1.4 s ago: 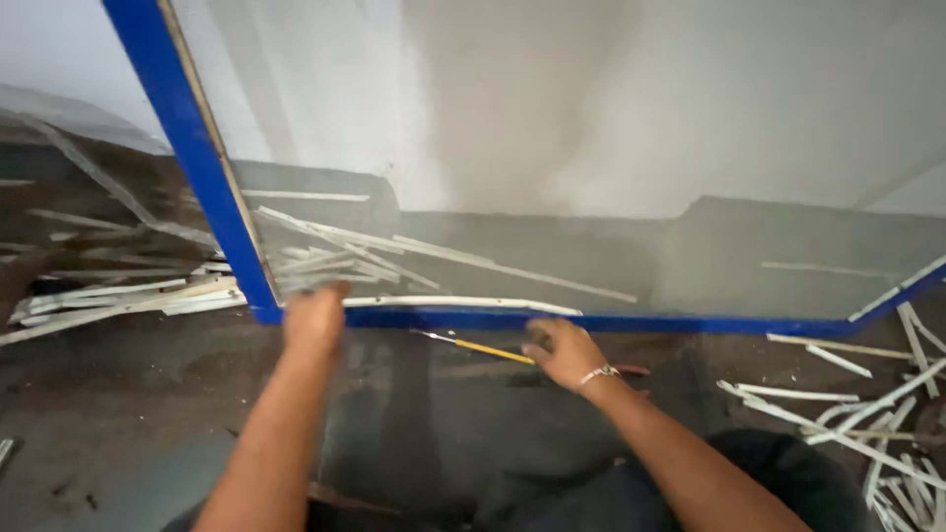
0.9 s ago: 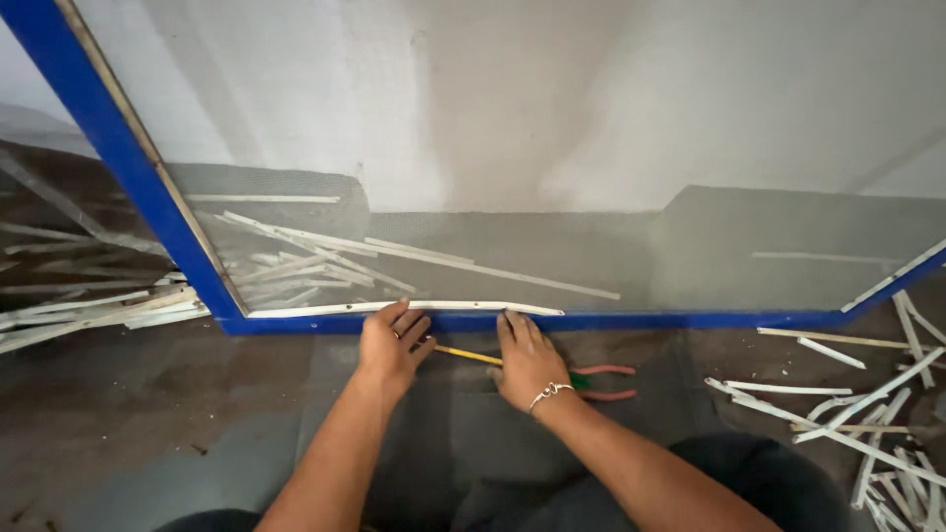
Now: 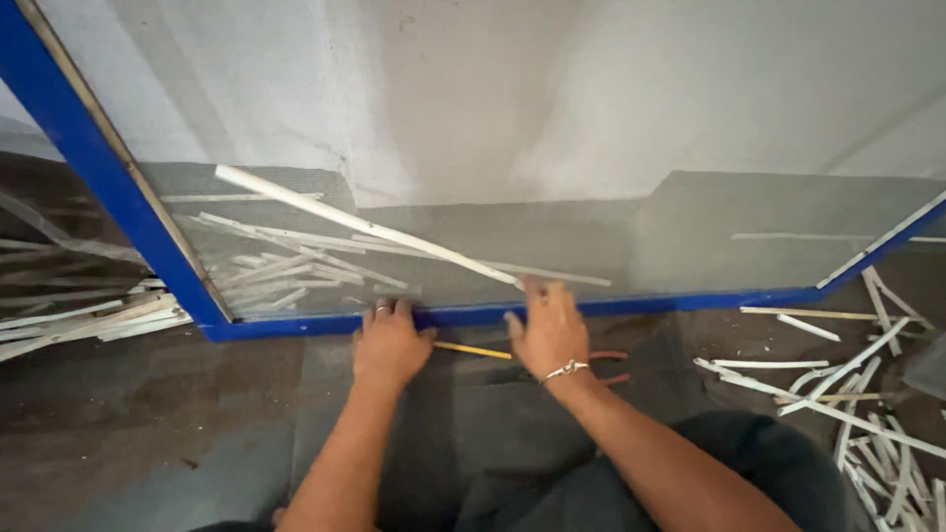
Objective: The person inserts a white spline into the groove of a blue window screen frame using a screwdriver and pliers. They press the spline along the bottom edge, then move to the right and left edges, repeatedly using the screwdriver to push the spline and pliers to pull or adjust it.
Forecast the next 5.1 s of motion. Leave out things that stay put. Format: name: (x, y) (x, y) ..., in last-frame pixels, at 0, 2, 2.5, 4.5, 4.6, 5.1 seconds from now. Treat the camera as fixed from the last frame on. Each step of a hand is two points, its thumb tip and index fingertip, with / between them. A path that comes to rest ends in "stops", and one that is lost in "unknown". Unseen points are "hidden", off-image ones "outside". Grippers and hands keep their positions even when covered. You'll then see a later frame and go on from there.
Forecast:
blue window screen frame: (503, 160) (518, 138) (523, 111) (407, 108) (412, 105) (415, 113)
white spline strip: (377, 231) (898, 271) hidden hidden hidden hidden
left hand: (429, 333)/(407, 302) (449, 326)/(427, 276) (444, 112)/(418, 32) outside (10, 69)/outside (403, 339)/(361, 296)
right hand: (513, 318)/(529, 278) (864, 255)/(853, 246) (550, 277)/(551, 285) unknown

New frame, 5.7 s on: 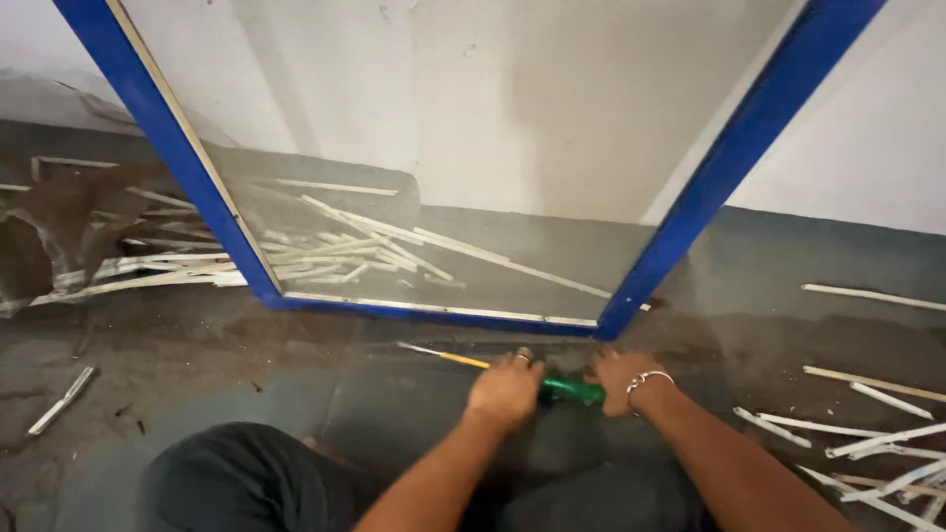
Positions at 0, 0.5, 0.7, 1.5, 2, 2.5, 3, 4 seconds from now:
green and yellow screwdriver: (495, 369) (494, 320) (524, 294) (581, 265) (590, 263) (576, 261) (590, 260) (587, 267)
red-handled pliers: (599, 387) (672, 275) (675, 271) (636, 261) (825, 234) (706, 242) (922, 148) (612, 412)
left hand: (530, 383)/(535, 364) (477, 267)/(456, 300) (487, 244)/(472, 274) (539, 252)/(512, 274) (595, 260)/(566, 274) (597, 263)/(582, 270) (605, 262)/(585, 271) (594, 262)/(569, 273)
right hand: (603, 404)/(598, 367) (646, 307)/(641, 273) (643, 292)/(640, 260) (623, 292)/(623, 266) (705, 269)/(704, 231) (671, 258)/(690, 224) (703, 228)/(698, 217) (630, 322)/(642, 314)

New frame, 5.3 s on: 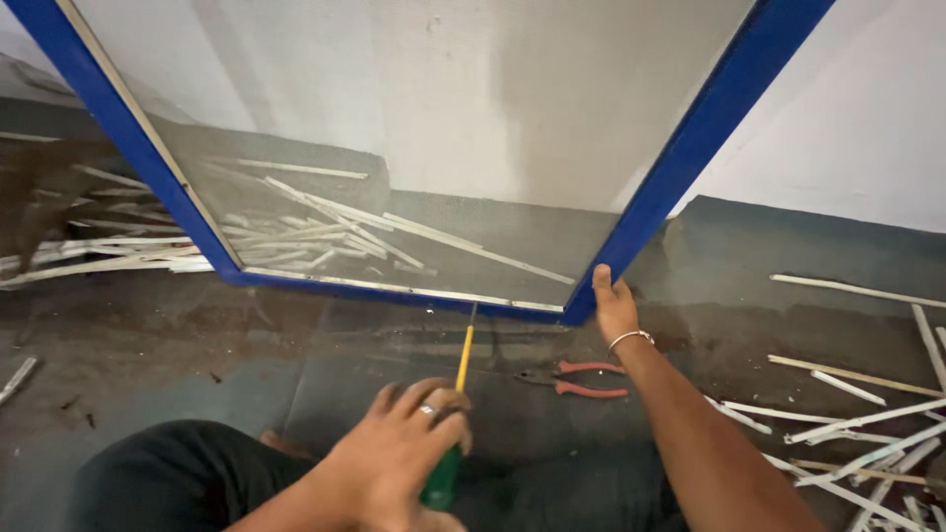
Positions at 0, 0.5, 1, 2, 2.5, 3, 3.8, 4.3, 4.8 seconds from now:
blue window screen frame: (406, 151) (407, 144) (417, 143) (418, 164) (416, 162) (416, 156) (437, 134) (447, 139) (436, 152)
green and yellow screwdriver: (457, 396) (396, 387) (373, 348) (420, 349) (411, 353) (403, 348) (407, 348) (368, 329) (378, 330)
left hand: outside/(462, 445) (368, 415)/(362, 393) (356, 367)/(336, 335) (401, 390)/(413, 369) (385, 391)/(396, 371) (378, 379)/(385, 359) (375, 377)/(396, 342) (334, 353)/(339, 336) (350, 356)/(346, 343)
right hand: (599, 264)/(591, 275) (590, 253)/(589, 261) (590, 256)/(587, 267) (597, 268)/(593, 279) (597, 267)/(595, 273) (596, 267)/(592, 277) (593, 261)/(596, 263) (603, 275)/(600, 278) (599, 284)/(595, 288)

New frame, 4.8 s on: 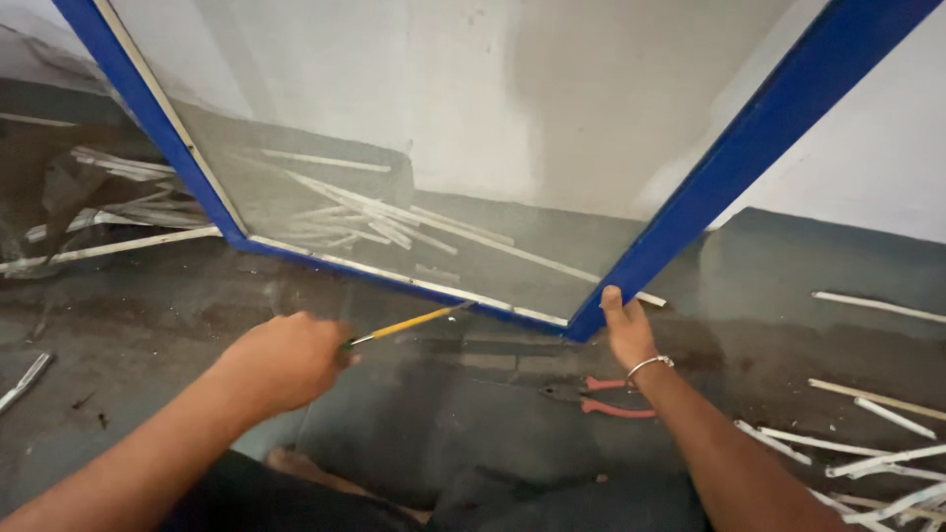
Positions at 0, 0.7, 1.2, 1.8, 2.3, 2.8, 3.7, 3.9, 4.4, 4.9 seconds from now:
blue window screen frame: (446, 148) (460, 147) (461, 162) (455, 160) (459, 163) (437, 149) (449, 164) (451, 165) (446, 170) (437, 154)
green and yellow screwdriver: (377, 334) (368, 314) (375, 338) (374, 301) (380, 314) (412, 290) (392, 295) (398, 294) (382, 302) hidden
left hand: (347, 360)/(344, 345) (324, 327)/(342, 303) (335, 358)/(358, 328) (306, 307)/(351, 285) (324, 321)/(372, 295) (366, 297)/(365, 293) (332, 304)/(374, 283) (335, 304)/(362, 284) (327, 306)/(362, 287) (447, 288)/(440, 283)
right hand: (613, 292)/(608, 294) (628, 305)/(618, 306) (637, 316)/(625, 321) (627, 312)/(619, 317) (627, 319)/(616, 335) (613, 305)/(606, 300) (625, 315)/(614, 316) (627, 316)/(618, 315) (628, 315)/(620, 317) (619, 300)/(610, 306)

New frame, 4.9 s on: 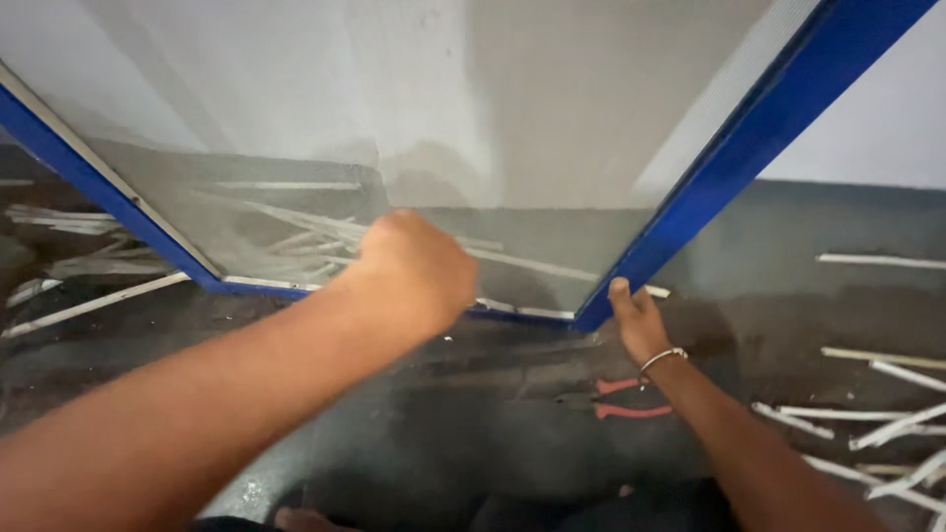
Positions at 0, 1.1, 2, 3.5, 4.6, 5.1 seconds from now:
blue window screen frame: (406, 151) (383, 147) (374, 153) (356, 165) (369, 161) (384, 160)
green and yellow screwdriver: hidden (370, 354) (449, 324) (443, 327) (346, 361) (377, 376)
left hand: (429, 305)/(422, 300) (335, 392)/(344, 359) (418, 365)/(412, 354) (426, 361)/(417, 359) (318, 388)/(285, 415) (353, 416)/(327, 410)
right hand: (616, 282)/(608, 288) (597, 274)/(593, 270) (587, 272)/(586, 262) (573, 278)/(575, 274) (584, 279)/(584, 284) (597, 274)/(597, 277)

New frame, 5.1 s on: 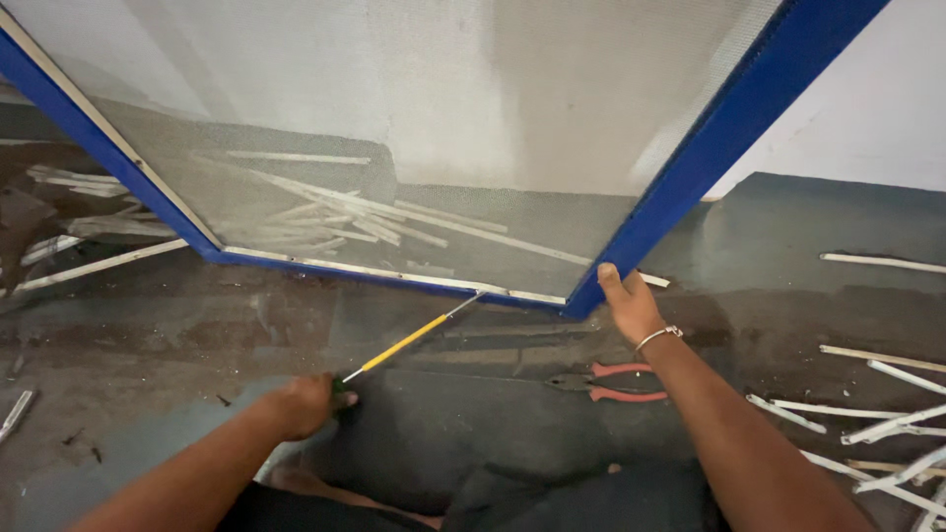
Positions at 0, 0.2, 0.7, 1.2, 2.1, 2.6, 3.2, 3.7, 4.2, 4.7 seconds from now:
blue window screen frame: (396, 145) (398, 149) (391, 134) (390, 137) (380, 151) (365, 143) (373, 152) stops
green and yellow screwdriver: (381, 358) (371, 338) (367, 327) (410, 369) (462, 409) (441, 399) (515, 425) (395, 371) (383, 399) (354, 367)
left hand: (357, 396)/(331, 388) (336, 362)/(311, 336) (328, 360)/(304, 357) (384, 412)/(358, 424) (436, 461)/(453, 467) (423, 459)/(433, 478) (540, 469)/(546, 482) (340, 404)/(361, 419) (366, 448)/(337, 460) (315, 409)/(287, 404)
right hand: (603, 267)/(603, 271) (606, 267)/(605, 265) (600, 266)/(597, 263) (598, 266)/(597, 265) (606, 266)/(610, 262) (598, 259)/(602, 249) (599, 264)/(602, 259) stops

